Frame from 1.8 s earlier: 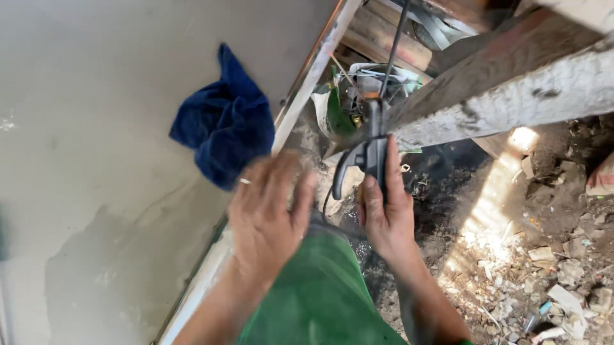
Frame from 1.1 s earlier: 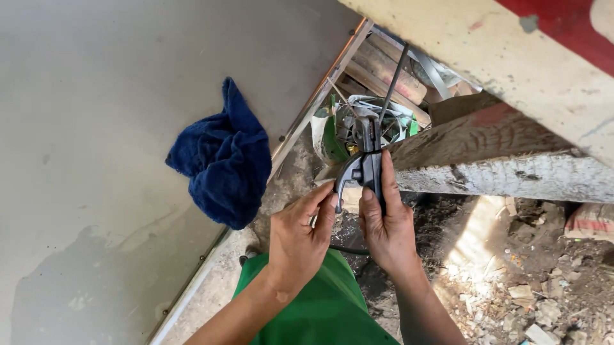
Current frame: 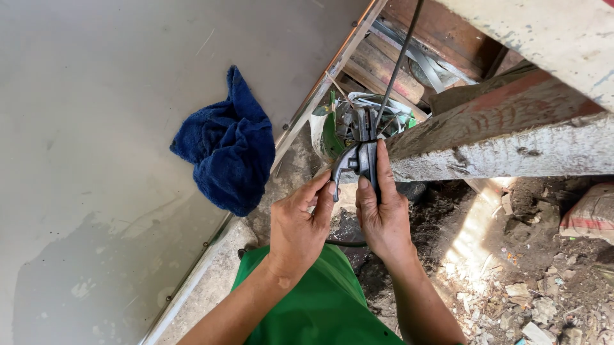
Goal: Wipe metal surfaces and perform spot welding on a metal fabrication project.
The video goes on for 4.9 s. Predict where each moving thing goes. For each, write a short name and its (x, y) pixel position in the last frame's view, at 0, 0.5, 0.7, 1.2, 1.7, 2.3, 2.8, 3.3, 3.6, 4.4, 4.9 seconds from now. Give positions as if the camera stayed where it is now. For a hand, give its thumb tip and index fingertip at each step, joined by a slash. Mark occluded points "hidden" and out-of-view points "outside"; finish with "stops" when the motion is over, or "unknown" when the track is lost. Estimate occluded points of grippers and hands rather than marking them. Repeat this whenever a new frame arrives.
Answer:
blue cloth: (227, 149) (227, 149) (227, 149) (227, 149) (227, 149) (227, 149) (227, 149) (260, 116) outside outside outside
black welding electrode holder with rod: (365, 155) (366, 154) (365, 154) (371, 155) (374, 156) (374, 162) (377, 166) (397, 169) (397, 173) (360, 205) (339, 224)
left hand: (334, 188)/(333, 170) (334, 186)/(333, 169) (336, 185)/(333, 168) (340, 186)/(338, 169) (343, 188)/(340, 171) (343, 192)/(342, 175) (344, 195)/(344, 178) (270, 148)/(259, 112) (363, 37)/(364, 3) (406, 26)/outside (401, 24)/outside
right hand: (361, 181)/(385, 142) (362, 180)/(385, 141) (361, 180)/(385, 141) (368, 180)/(390, 140) (371, 182)/(395, 142) (370, 186)/(393, 149) (372, 190)/(395, 154) (391, 195)/(421, 160) (384, 196)/(422, 171) unknown

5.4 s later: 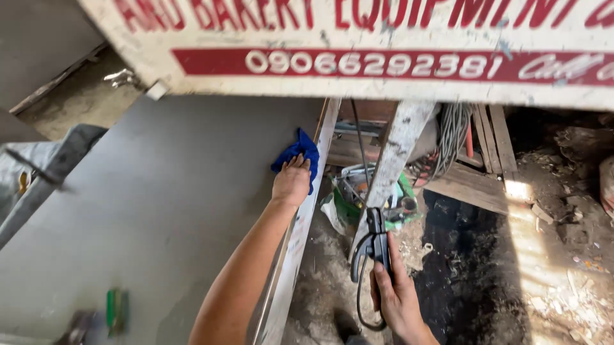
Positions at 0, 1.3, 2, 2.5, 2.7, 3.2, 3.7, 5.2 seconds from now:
blue cloth: (297, 157) (296, 172) (277, 239) outside outside (233, 297) (245, 292) (222, 325)
black welding electrode holder with rod: (376, 245) (385, 291) (387, 296) outside outside outside outside outside
left hand: (309, 172)/(307, 159) (310, 189)/(306, 174) (288, 259)/(288, 243) outside outside (263, 314)/(240, 290) (278, 320)/(254, 280) outside/(237, 339)
right hand: (378, 268)/(390, 235) (387, 311)/(399, 276) (390, 320)/(401, 282) outside outside outside outside outside

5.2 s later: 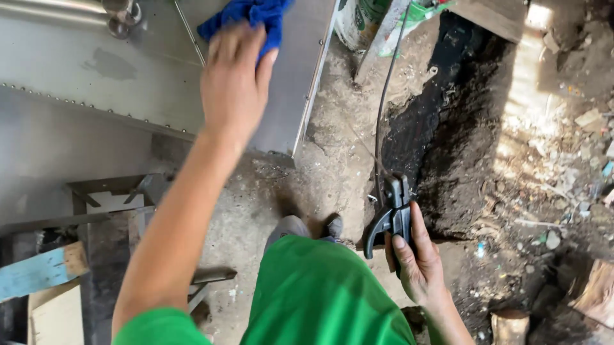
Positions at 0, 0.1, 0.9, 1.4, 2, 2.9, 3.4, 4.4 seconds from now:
blue cloth: (249, 19) (259, 106) (259, 106) (259, 106) (259, 106) (259, 106) (259, 106) (260, 82)
black welding electrode holder with rod: (397, 218) (401, 218) (414, 226) (398, 225) (397, 223) (398, 223) (401, 227) (433, 197)
left hand: (277, 60)/(266, 40) (284, 105)/(285, 105) (396, 244)/(411, 243) (380, 246)/(397, 257) (380, 243)/(399, 258) (382, 244)/(399, 260) (381, 245)/(399, 263) (280, 95)/(273, 71)
right hand: (400, 242)/(416, 204) (404, 241)/(418, 202) (430, 241)/(422, 204) (420, 239)/(409, 205) (416, 239)/(405, 205) (418, 238)/(408, 204) (419, 241)/(409, 206) (440, 215)/(446, 176)

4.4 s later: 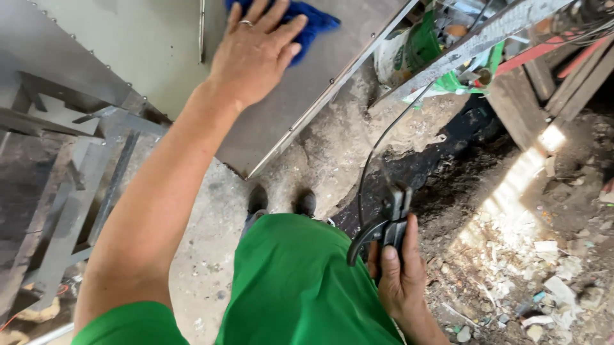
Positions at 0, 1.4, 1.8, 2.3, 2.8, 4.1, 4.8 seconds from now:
blue cloth: (288, 21) (250, 45) stops
black welding electrode holder with rod: (391, 230) (337, 254) (335, 246) stops
left hand: (301, 50)/(306, 21) (308, 264)/(323, 251) (306, 255)/(322, 240) (303, 254)/(319, 240) (302, 257)/(319, 243) stops
right hand: (389, 250)/(413, 217) (345, 272)/(355, 236) (340, 267)/(356, 233) stops

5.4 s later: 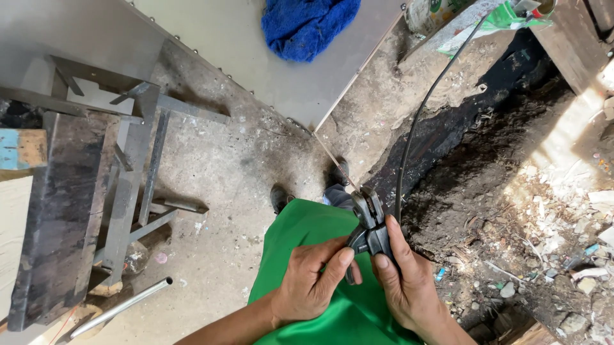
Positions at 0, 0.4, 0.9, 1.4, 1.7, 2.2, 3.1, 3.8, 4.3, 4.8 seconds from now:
black welding electrode holder with rod: (373, 235) (373, 234) (372, 235) (371, 233) (373, 234) (375, 239) (375, 246) stops
right hand: (380, 258)/(392, 219) (379, 259)/(391, 220) (378, 258)/(389, 219) (376, 255)/(388, 218) (376, 256)/(389, 219) (378, 263)/(391, 224) (379, 269)/(390, 227) (377, 267)/(388, 227) (379, 271)/(390, 231) (379, 263)/(391, 224)

